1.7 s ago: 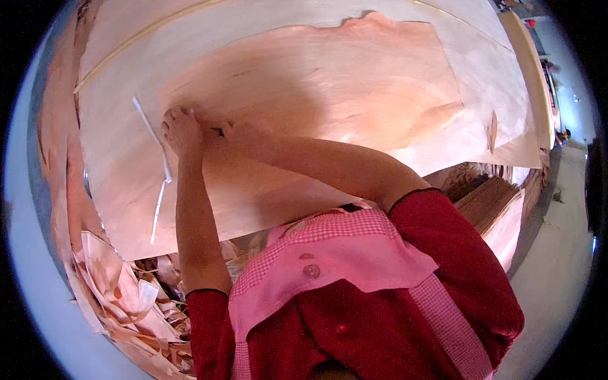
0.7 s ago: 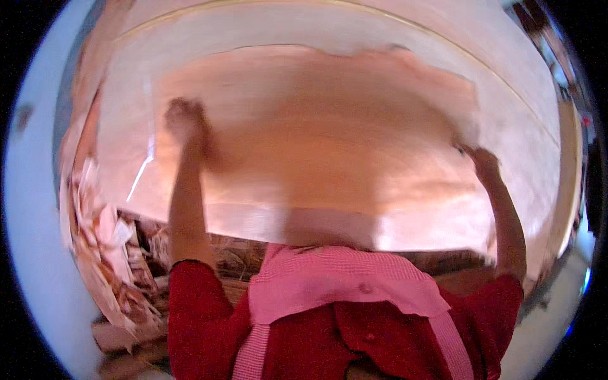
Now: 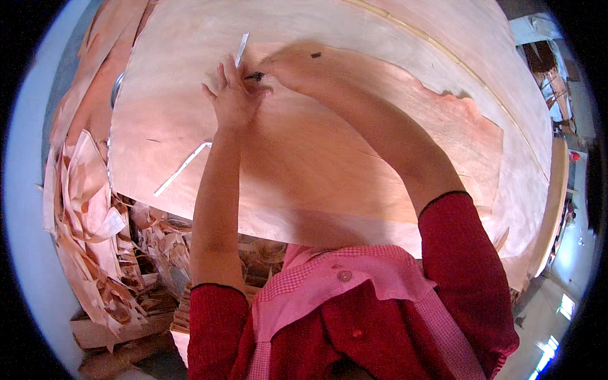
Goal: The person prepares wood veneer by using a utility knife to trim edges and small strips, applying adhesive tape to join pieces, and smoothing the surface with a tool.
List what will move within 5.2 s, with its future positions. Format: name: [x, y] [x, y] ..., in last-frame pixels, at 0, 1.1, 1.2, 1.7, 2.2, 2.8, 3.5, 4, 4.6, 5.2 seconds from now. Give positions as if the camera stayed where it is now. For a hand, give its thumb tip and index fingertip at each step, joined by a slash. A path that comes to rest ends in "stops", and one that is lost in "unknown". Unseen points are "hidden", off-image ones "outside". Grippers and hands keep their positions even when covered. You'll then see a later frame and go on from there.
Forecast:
black utility knife: [283, 66] [413, 86] [420, 89] [482, 176] [453, 147] [450, 142] stops
thin orange veneer piece: [366, 138] [366, 138] [366, 138] [366, 138] [366, 138] [366, 138] [396, 162] [357, 162] [367, 155] [412, 107]
white adhesive tape strip: [207, 142] [207, 142] [207, 142] [207, 142] [207, 142] [207, 142] [207, 142] [207, 142] [207, 142] [239, 100]
left hand: [269, 90]/[238, 60] [359, 85]/[349, 57] [386, 95]/[370, 66] [380, 93]/[367, 63] [375, 84]/[369, 68] [379, 88]/[376, 80] [381, 88]/[375, 79] [380, 90]/[346, 63] [234, 139]/[215, 108] [245, 65]/[237, 64]
right hand: [267, 75]/[263, 74] [387, 81]/[384, 76] [410, 88]/[406, 83] [480, 171]/[481, 163] [458, 143]/[456, 133] [483, 157]/[490, 149] [505, 181]/[510, 175] [441, 226]/[458, 204] [514, 203]/[513, 194] outside

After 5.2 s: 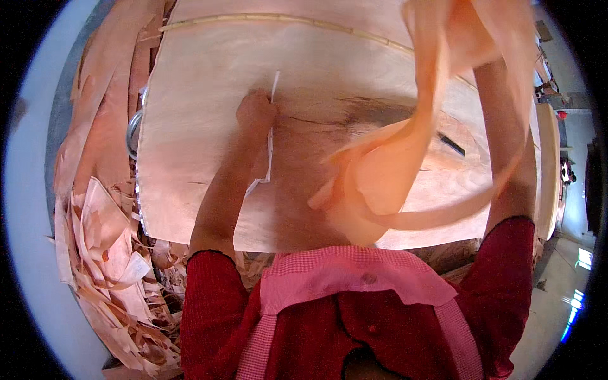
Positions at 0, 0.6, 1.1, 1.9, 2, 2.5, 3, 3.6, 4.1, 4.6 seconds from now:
thin orange veneer piece: [418, 123] [313, 113] [336, 95] [336, 95] [336, 95] [336, 95] [283, 101] [304, 68] [290, 79] [292, 45]
oval veneer patch: [402, 118] [402, 118] [402, 118] [402, 118] [402, 118] [402, 118] [402, 118] [378, 131] [388, 133] [396, 141]
white adhesive tape strip: [271, 138] [202, 173] [313, 194] [472, 180] [462, 166] [474, 170] [435, 143] [400, 176] [394, 175] [399, 173]
left hand: [272, 105]/[262, 104] [199, 158]/[205, 156] [336, 200]/[349, 202] [461, 164]/[467, 155] [456, 159]/[460, 150] [468, 172]/[473, 162] [234, 130]/[233, 118] [280, 102]/[280, 85] [247, 77]/[247, 74] [285, 71]/[291, 63]
right hand: [453, 2]/[448, 8] outside [368, 185]/[336, 192] [479, 182]/[477, 182] [469, 167]/[466, 167] [478, 172]/[479, 172] [442, 146]/[439, 146] [372, 157]/[369, 150] [360, 157]/[357, 145] [352, 155]/[350, 146]

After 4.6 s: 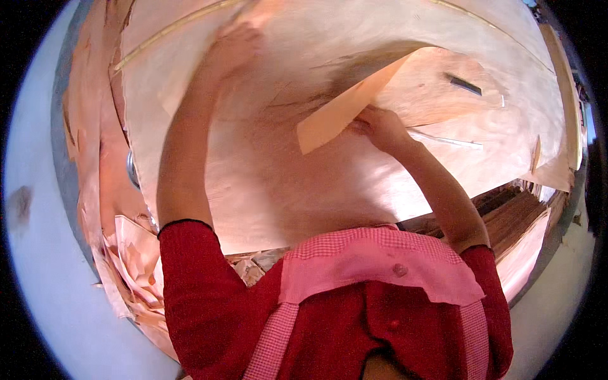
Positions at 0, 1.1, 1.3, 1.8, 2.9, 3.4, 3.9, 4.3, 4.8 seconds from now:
thin orange veneer piece: [249, 24] [216, 72] stops
oval veneer patch: [404, 93] [391, 88] stops
white adhesive tape strip: [413, 133] [291, 118] [288, 119] [289, 151] [443, 136] [456, 122] [395, 72] [427, 75] [450, 70]
left hand: [251, 55]/[255, 44] [272, 120]/[273, 104] [264, 111]/[262, 93] [258, 115]/[267, 102] [409, 121]/[413, 106] [427, 117]/[434, 102] [361, 53]/[358, 39] [382, 57]/[377, 41] [443, 56]/[452, 52]
right hand: [353, 125]/[349, 115] [279, 109]/[281, 120] [276, 108]/[279, 121] [287, 150]/[288, 158] [441, 123]/[438, 129] [463, 127]/[461, 127] [387, 59]/[381, 62] [422, 59]/[419, 55] [453, 61]/[449, 64]

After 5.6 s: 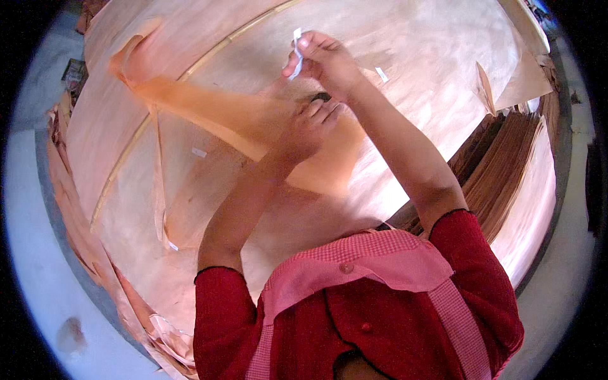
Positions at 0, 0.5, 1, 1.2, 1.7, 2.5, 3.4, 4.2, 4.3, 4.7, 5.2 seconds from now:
black utility knife: [320, 98] [320, 98] [320, 98] [320, 98] [347, 98] [174, 178] [158, 337] [118, 308] [119, 299] [119, 288] [109, 266]
thin orange veneer piece: [228, 119] [234, 109] [218, 135] [171, 163] [211, 136] [211, 136] [148, 296] [134, 366] [128, 347] hidden hidden
white adhesive tape strip: [297, 57] [411, 110] [399, 145] [388, 157] [302, 202] [219, 352] hidden hidden hidden hidden hidden
left hand: [326, 124]/[330, 114] [289, 83]/[285, 67] [241, 157]/[240, 142] [222, 175]/[217, 167] [276, 220]/[285, 215] [207, 350]/[208, 348] [137, 325]/[137, 315] [127, 336]/[125, 343] [113, 298]/[108, 296] [104, 224]/[96, 212] [93, 200]/[95, 201]
right hand: [311, 40]/[306, 51] [417, 109]/[411, 103] [404, 147]/[401, 151] [390, 153]/[388, 157] [370, 103]/[368, 89] [186, 176]/[197, 163] [158, 337]/[152, 332] [122, 303]/[124, 294] [125, 292]/[128, 283] [122, 285]/[123, 280] [111, 260]/[116, 253]

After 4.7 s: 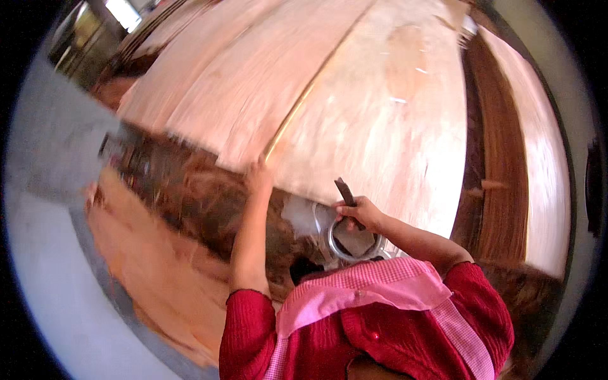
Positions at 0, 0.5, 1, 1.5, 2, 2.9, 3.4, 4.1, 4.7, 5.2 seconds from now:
black utility knife: [347, 197] [330, 168] [383, 143] [381, 184] [399, 185] [535, 274] [562, 269] [567, 267] [552, 279] [558, 276]
long bamboo stick: [318, 74] [318, 74] [351, 55] [304, 213] [405, 241] [539, 297] [562, 287] [569, 277] [567, 282] [567, 282]
large pale veneer sheet: [366, 100] [366, 100] [391, 98] [403, 109] [425, 116] [515, 163] [548, 176] [555, 200] [547, 200] [545, 216]
left hand: [274, 168]/[259, 157] [239, 162]/[240, 166] [299, 193]/[288, 194] [293, 222]/[287, 212] [394, 234]/[394, 200] [465, 229]/[448, 239] [517, 223]/[515, 221] [531, 245]/[527, 242] [523, 253]/[519, 250] [519, 249]/[516, 247]
right hand: [340, 208]/[335, 207] [316, 177]/[319, 170] [368, 150]/[370, 155] [382, 198]/[383, 197] [389, 197]/[390, 202] [533, 273]/[531, 273] [558, 267]/[558, 268] [563, 269]/[563, 270] [554, 274]/[552, 272] [555, 277]/[557, 275]

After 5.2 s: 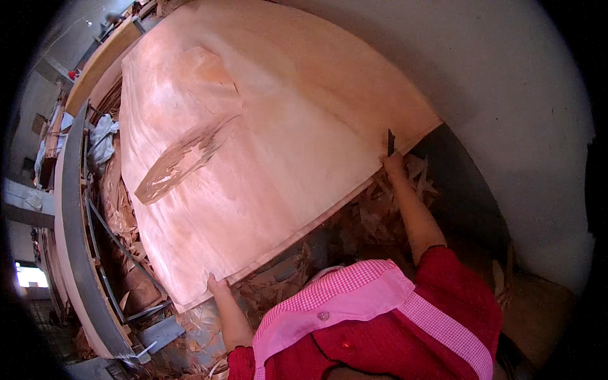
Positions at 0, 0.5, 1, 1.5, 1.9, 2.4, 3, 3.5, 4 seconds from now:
black utility knife: [390, 145] [396, 146] [397, 146] [408, 154] [389, 176] [389, 188] [392, 188] [394, 188] [397, 192]
large pale veneer sheet: [252, 142] [255, 153] [256, 187] [234, 175] [249, 147] stops
torn brown veneer scrap: [185, 160] [185, 160] [185, 160] [185, 160] [195, 168] [199, 194] [203, 192] [204, 183] [183, 171]
left hand: [208, 272]/[213, 268] [210, 277]/[215, 271] [218, 285]/[222, 284] [204, 281]/[198, 286] [226, 158]/[214, 137] [204, 238]/[203, 232] [232, 178]/[229, 174] [238, 166]/[236, 168] [259, 156]/[247, 139]
right hand: [383, 157]/[385, 147] [384, 153]/[388, 145] [385, 155]/[386, 147] [402, 154]/[408, 158] [385, 181]/[398, 170] [387, 193]/[394, 182] [390, 190]/[397, 180] [391, 192]/[396, 186] [395, 197]/[399, 188]

